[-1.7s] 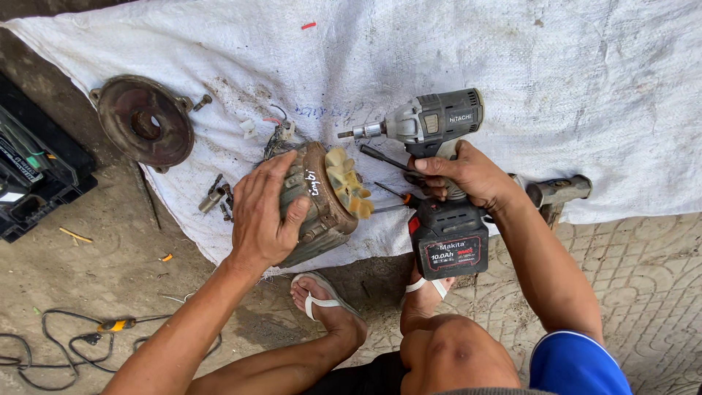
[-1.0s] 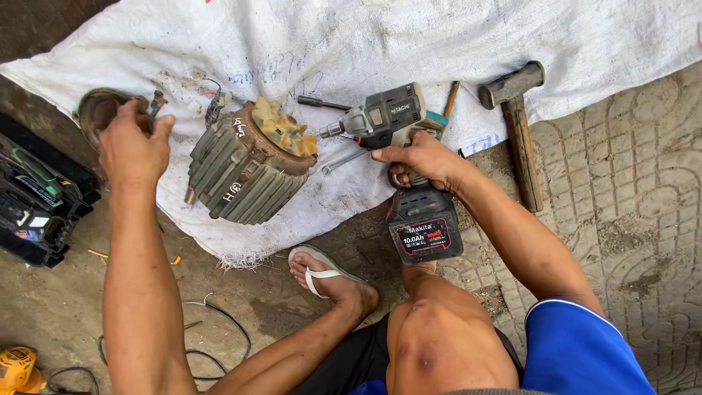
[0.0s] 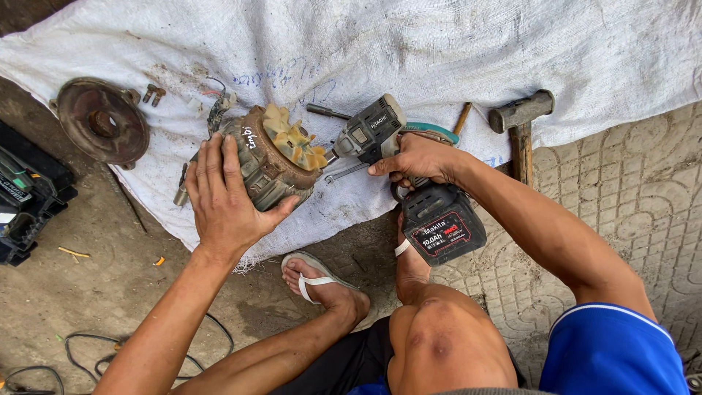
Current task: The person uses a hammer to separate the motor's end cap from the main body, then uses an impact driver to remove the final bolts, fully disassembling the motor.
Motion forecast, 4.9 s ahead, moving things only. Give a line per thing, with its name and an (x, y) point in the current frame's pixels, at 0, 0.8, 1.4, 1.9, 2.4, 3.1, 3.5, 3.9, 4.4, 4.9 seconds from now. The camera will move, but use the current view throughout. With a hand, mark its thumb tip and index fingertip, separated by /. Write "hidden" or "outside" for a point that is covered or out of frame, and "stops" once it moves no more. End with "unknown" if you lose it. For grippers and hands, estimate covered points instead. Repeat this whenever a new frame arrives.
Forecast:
green finned electric motor with yellow fan: (259, 160) (258, 163) (250, 177) (250, 177) (250, 177) (255, 170) (259, 172) (272, 162) (264, 167) (262, 171)
cordless impact driver with battery: (408, 173) (411, 175) (456, 145) (470, 67) stops
left hand: (299, 199)/(229, 138) (299, 199)/(229, 143) (342, 182)/(336, 159) (350, 143)/(352, 151) (151, 111)/(126, 84) (231, 113)/(211, 113) (228, 117)/(216, 119) (237, 108)/(226, 114) (236, 111)/(219, 115) (236, 111)/(219, 116)
right hand: (368, 176)/(380, 169) (373, 176)/(386, 172) (402, 155)/(426, 155) (447, 36)/(466, 30) (427, 165)/(433, 148) (330, 173)/(308, 170) (326, 168)/(317, 168) (338, 154)/(333, 155) (332, 161)/(325, 159) (327, 165)/(320, 161)

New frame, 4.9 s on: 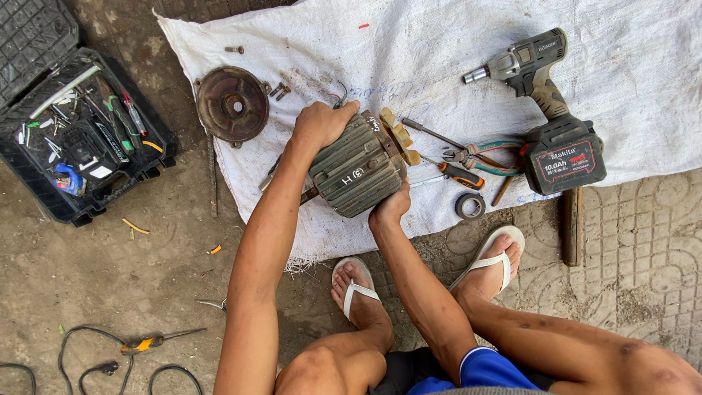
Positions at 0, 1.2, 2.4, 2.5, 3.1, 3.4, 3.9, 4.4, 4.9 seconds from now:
green finned electric motor with yellow fan: (358, 163) (353, 163) (353, 161) (355, 162) (362, 177) (377, 188) (378, 195) stops
left hand: (360, 105)/(327, 116) (356, 106)/(321, 115) (358, 104)/(324, 116) (368, 102)/(332, 122) (369, 135)/(339, 147) (370, 144)/(345, 151) (366, 146)/(347, 162) (366, 142)/(348, 159) (376, 142)/(358, 158)
right hand: (405, 174)/(394, 173) (403, 176)/(387, 174) (402, 172)/(388, 172) (404, 171)/(389, 173) (409, 194)/(391, 183) (417, 175)/(394, 167) (430, 190)/(410, 186) stops

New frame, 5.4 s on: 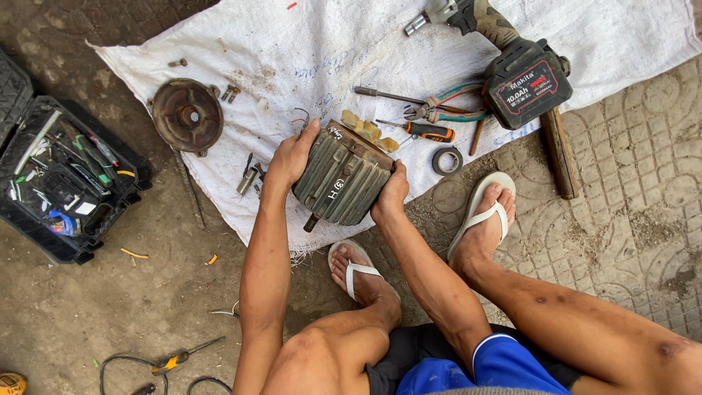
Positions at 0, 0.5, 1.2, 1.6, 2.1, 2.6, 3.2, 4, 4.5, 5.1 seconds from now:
green finned electric motor with yellow fan: (342, 172) (345, 172) (342, 173) (343, 174) (360, 182) (352, 141) (348, 166) (345, 171) (331, 186) (337, 178)
left hand: (320, 121)/(317, 145) (317, 120)/(315, 150) (318, 120)/(314, 148) (315, 120)/(315, 149) (313, 133)/(318, 156) (258, 132)/(276, 103) (269, 150)/(285, 125) (269, 159)/(286, 142) (280, 120)/(287, 157) (289, 130)/(294, 157)
right hand: (393, 156)/(382, 163) (393, 154)/(382, 161) (393, 157)/(381, 164) (395, 156)/(383, 163) (399, 150)/(382, 155) (419, 113)/(397, 105) (405, 130)/(381, 124) (400, 138)/(375, 131) (386, 157)/(368, 154) (384, 157)/(362, 164)

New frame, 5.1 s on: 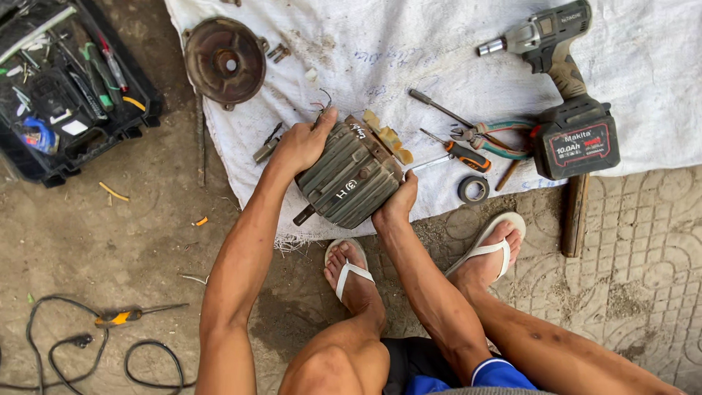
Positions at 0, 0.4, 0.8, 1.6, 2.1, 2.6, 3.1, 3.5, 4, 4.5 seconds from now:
round metal motor end cap: (225, 61) (230, 65) (220, 110) (281, 255) (307, 234) (288, 243) (292, 223) (301, 216) (302, 215) (311, 215)
left hand: (335, 111)/(323, 139) (213, 83)/(211, 94) (205, 136)/(191, 137) (262, 284)/(234, 267) (254, 263)/(260, 247) (261, 254)/(280, 226) (255, 231)/(282, 202) (270, 217)/(290, 197) (268, 218)/(301, 198) (280, 215)/(293, 211)
right hand: (410, 166)/(385, 165) (340, 167)/(354, 137) (282, 173)/(294, 143) (307, 279)/(297, 273) (333, 253)/(313, 241) (300, 276)/(294, 248) (307, 269)/(302, 254) (329, 248)/(332, 231) (323, 262)/(318, 239) (329, 251)/(331, 242)

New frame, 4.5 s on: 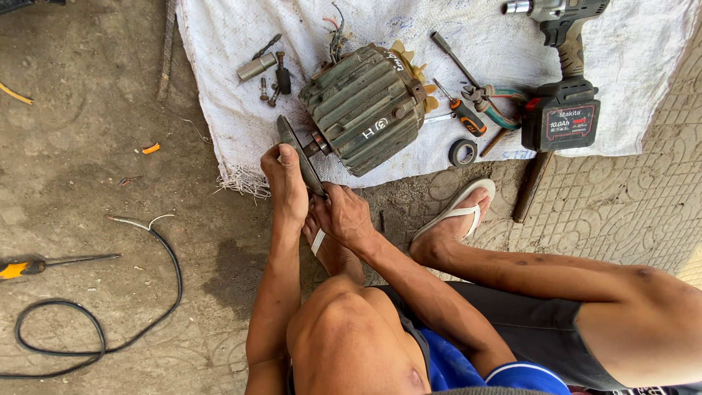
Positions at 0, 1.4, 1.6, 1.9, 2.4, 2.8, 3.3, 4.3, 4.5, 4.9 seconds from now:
green finned electric motor with yellow fan: (364, 108) (364, 108) (364, 108) (368, 117) (364, 120) (352, 133) (352, 133) (352, 133) (360, 132) (390, 118)
round metal motor end cap: (301, 157) (306, 149) (307, 159) (278, 181) (285, 172) (291, 166) (286, 166) (300, 158) (295, 158) (302, 147)
left hand: (275, 150)/(278, 149) (339, 177)/(283, 113) (342, 183)/(291, 129) (273, 192)/(238, 144) (237, 144)/(299, 161) (247, 137)/(312, 165) (266, 187)/(277, 155) (269, 147)/(295, 169) (263, 147)/(290, 165) (277, 139)/(286, 147)

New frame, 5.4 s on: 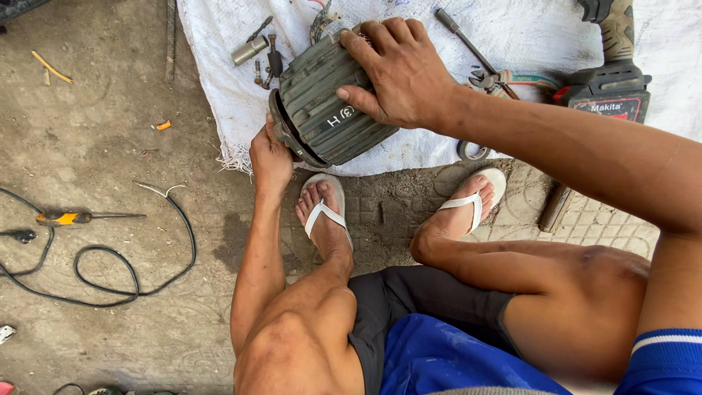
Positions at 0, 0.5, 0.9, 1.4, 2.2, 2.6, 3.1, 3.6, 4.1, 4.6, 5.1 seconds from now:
green finned electric motor with yellow fan: (342, 97) (323, 87) (305, 93) (307, 90) (332, 95) (332, 99) (332, 89) (328, 89) (323, 102) (343, 94) (343, 91)
left hand: (268, 116)/(289, 128) (294, 145)/(294, 123) (294, 146)/(294, 119) (295, 145)/(294, 118) (299, 141)/(295, 119) (298, 160)/(274, 111) (314, 164)/(288, 122) (313, 165)/(288, 122) (311, 160)/(284, 116) (271, 116)/(285, 99) (277, 104)/(297, 101)
right hand: (337, 94)/(343, 36) (346, 85)/(336, 38) (346, 83)/(336, 41) (347, 83)/(338, 40) (344, 86)/(334, 39) (343, 86)/(333, 39) (346, 84)/(335, 38) (344, 84)/(332, 40) (339, 91)/(331, 45) (396, 30)/(395, 31) (386, 41)/(376, 51)

